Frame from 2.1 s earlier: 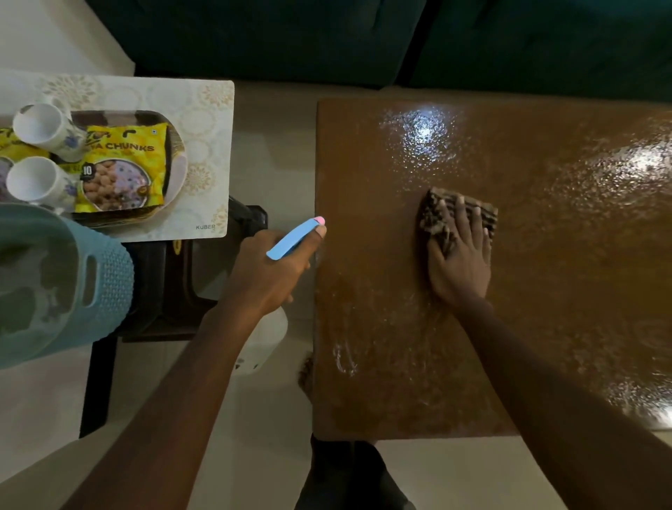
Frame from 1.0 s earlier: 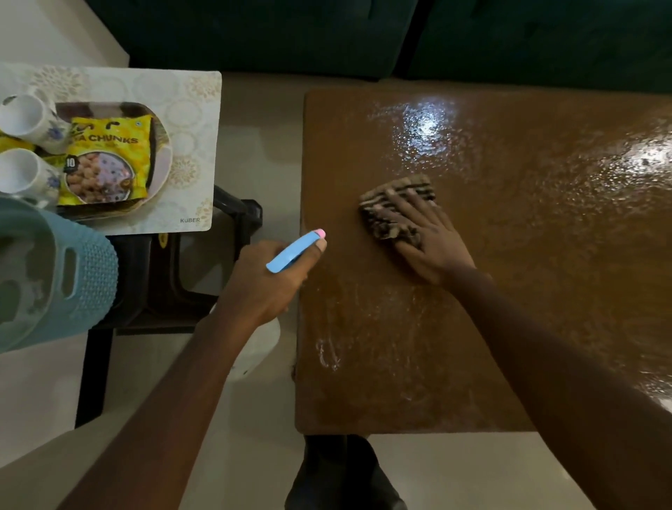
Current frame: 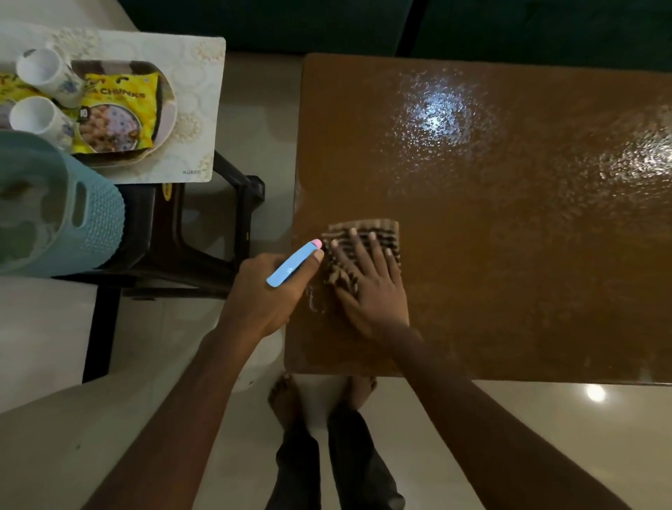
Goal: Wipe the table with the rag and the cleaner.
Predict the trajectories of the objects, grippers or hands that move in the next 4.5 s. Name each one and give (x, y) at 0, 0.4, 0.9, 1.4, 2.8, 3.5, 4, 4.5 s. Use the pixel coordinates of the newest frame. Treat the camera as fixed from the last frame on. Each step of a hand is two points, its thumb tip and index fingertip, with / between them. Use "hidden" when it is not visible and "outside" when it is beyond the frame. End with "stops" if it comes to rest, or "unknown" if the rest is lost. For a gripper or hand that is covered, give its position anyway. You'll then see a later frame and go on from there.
white spray bottle with blue and pink nozzle: (281, 282) (280, 285) (242, 323) (198, 312) (234, 346) (200, 381) (223, 393) (292, 394)
brown and black striped rag: (362, 252) (447, 262) (378, 285) (343, 179) (391, 262) (311, 298) (381, 298) (427, 360)
left hand: (320, 251)/(306, 278) (317, 254)/(305, 282) (290, 265)/(278, 292) (242, 249)/(236, 281) (291, 299)/(276, 322) (250, 335)/(242, 351) (272, 343)/(266, 362) (341, 342)/(333, 359)
right hand: (335, 282)/(338, 240) (419, 282)/(434, 243) (369, 318)/(360, 276) (317, 196)/(323, 160) (372, 281)/(368, 248) (281, 328)/(285, 285) (348, 311)/(365, 272) (416, 399)/(407, 356)

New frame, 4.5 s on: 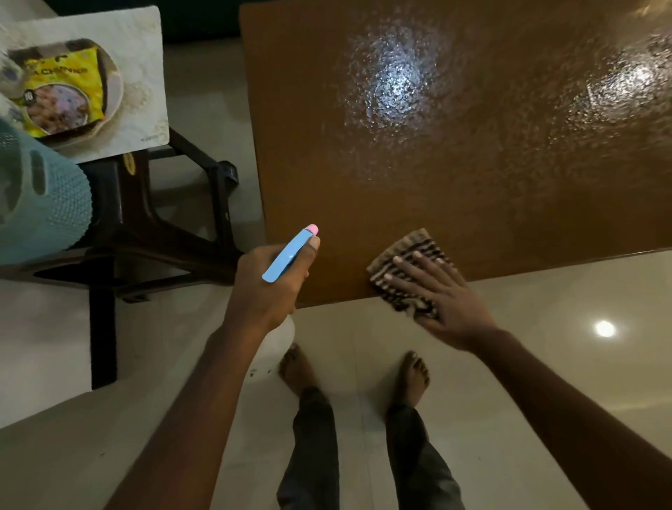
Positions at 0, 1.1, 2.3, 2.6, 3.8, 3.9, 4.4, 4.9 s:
white spray bottle with blue and pink nozzle: (275, 301) (255, 362) (377, 332) (502, 303) outside outside outside outside
brown and black striped rag: (411, 271) (367, 270) (441, 274) (522, 261) outside outside outside outside
left hand: (312, 240)/(311, 267) (270, 295)/(280, 311) (406, 272)/(390, 301) (535, 245)/(509, 274) outside outside outside outside
right hand: (408, 311)/(391, 271) (336, 301)/(340, 257) (454, 308)/(426, 289) (540, 295)/(505, 279) outside outside outside outside

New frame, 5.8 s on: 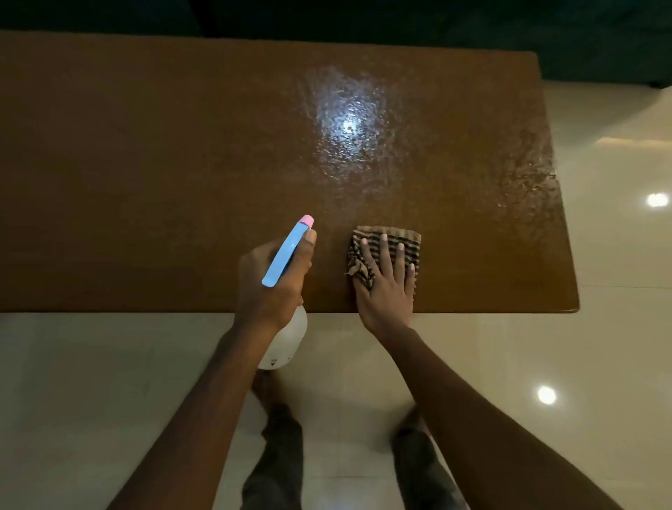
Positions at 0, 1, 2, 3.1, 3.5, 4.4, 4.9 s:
white spray bottle with blue and pink nozzle: (281, 294) (80, 225) outside (7, 125) outside outside outside
brown and black striped rag: (384, 256) (220, 218) (161, 171) (182, 42) (102, 36) (39, 197) (14, 256)
left hand: (309, 234)/(312, 265) (31, 146)/(61, 177) outside outside outside outside outside
right hand: (354, 272)/(367, 239) (191, 227)/(203, 202) (131, 185)/(152, 157) (150, 48)/(168, 24) (68, 38)/(87, 25) (10, 220)/(29, 184) outside

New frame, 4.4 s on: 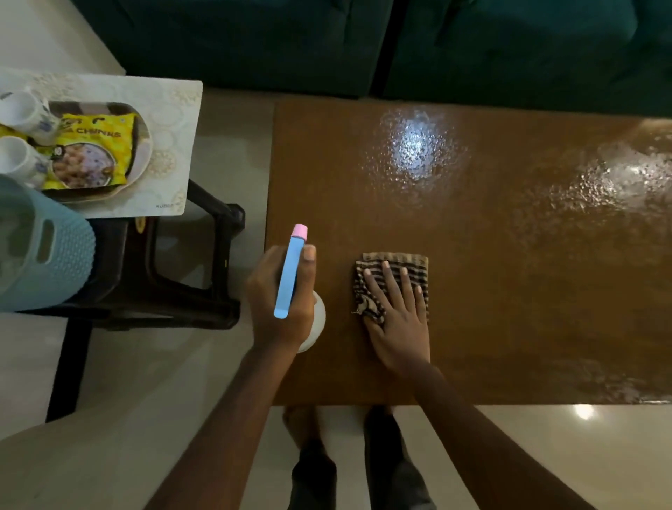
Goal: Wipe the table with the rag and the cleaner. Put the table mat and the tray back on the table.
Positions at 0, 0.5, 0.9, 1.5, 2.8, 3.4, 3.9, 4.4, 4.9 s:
white spray bottle with blue and pink nozzle: (297, 292) (305, 345) (305, 341) (298, 355) stops
brown and black striped rag: (392, 286) (376, 347) (375, 352) stops
left hand: (305, 245)/(309, 259) (309, 326)/(309, 322) (336, 366)/(306, 326) outside/(264, 402) unknown
right hand: (363, 310)/(370, 269) (344, 381)/(353, 333) (339, 399)/(357, 347) (391, 475)/(391, 371) unknown

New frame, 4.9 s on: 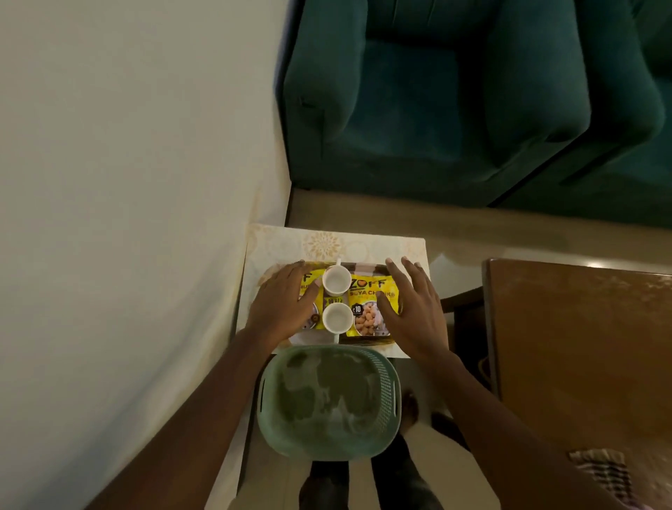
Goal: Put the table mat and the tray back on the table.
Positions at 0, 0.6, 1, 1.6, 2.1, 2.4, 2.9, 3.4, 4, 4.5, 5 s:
tray with two cups and yellow snack packets: (337, 303) (337, 303) (335, 303) (350, 293) (434, 290) (493, 301) (541, 311) (547, 313) (552, 315) stops
white table mat with gold floral circles: (336, 289) (336, 289) (336, 289) (336, 289) (336, 289) (336, 289) (336, 289) (336, 289) (336, 289) (336, 289) (359, 284)
left hand: (315, 278)/(308, 262) (294, 298)/(285, 277) (300, 293)/(268, 275) (306, 283)/(284, 261) (384, 279)/(365, 253) (445, 291)/(425, 264) (497, 306)/(484, 275) (504, 310)/(480, 276) (464, 289)/(441, 261) (417, 288)/(396, 263) (405, 293)/(387, 268)
right hand: (380, 292)/(391, 258) (383, 298)/(397, 279) (383, 300)/(398, 279) (397, 291)/(414, 272) (487, 287)/(501, 269) (550, 300)/(560, 283) (599, 312)/(605, 296) (601, 314)/(611, 300) (551, 293)/(557, 277) (442, 302)/(449, 286) (444, 295)/(445, 288)

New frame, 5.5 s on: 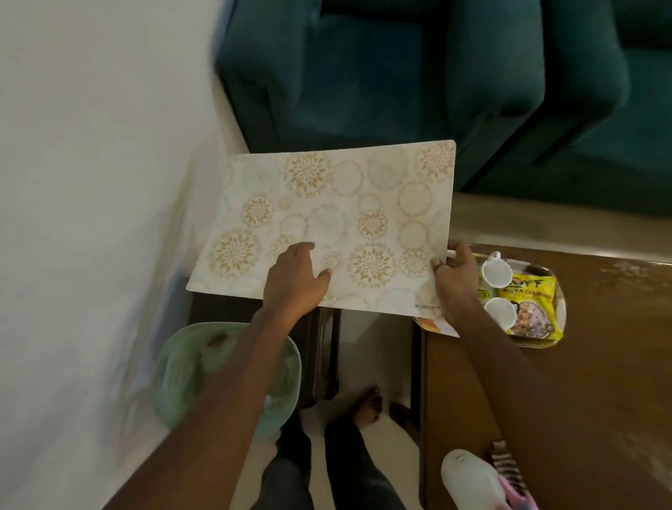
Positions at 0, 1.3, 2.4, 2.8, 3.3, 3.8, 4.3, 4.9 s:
white table mat with gold floral circles: (328, 228) outside outside outside outside outside outside outside
left hand: (330, 265)/(311, 239) outside outside outside outside outside/(671, 378) outside/(670, 372) outside/(670, 372)
right hand: (438, 260)/(438, 247) outside outside outside outside outside outside outside

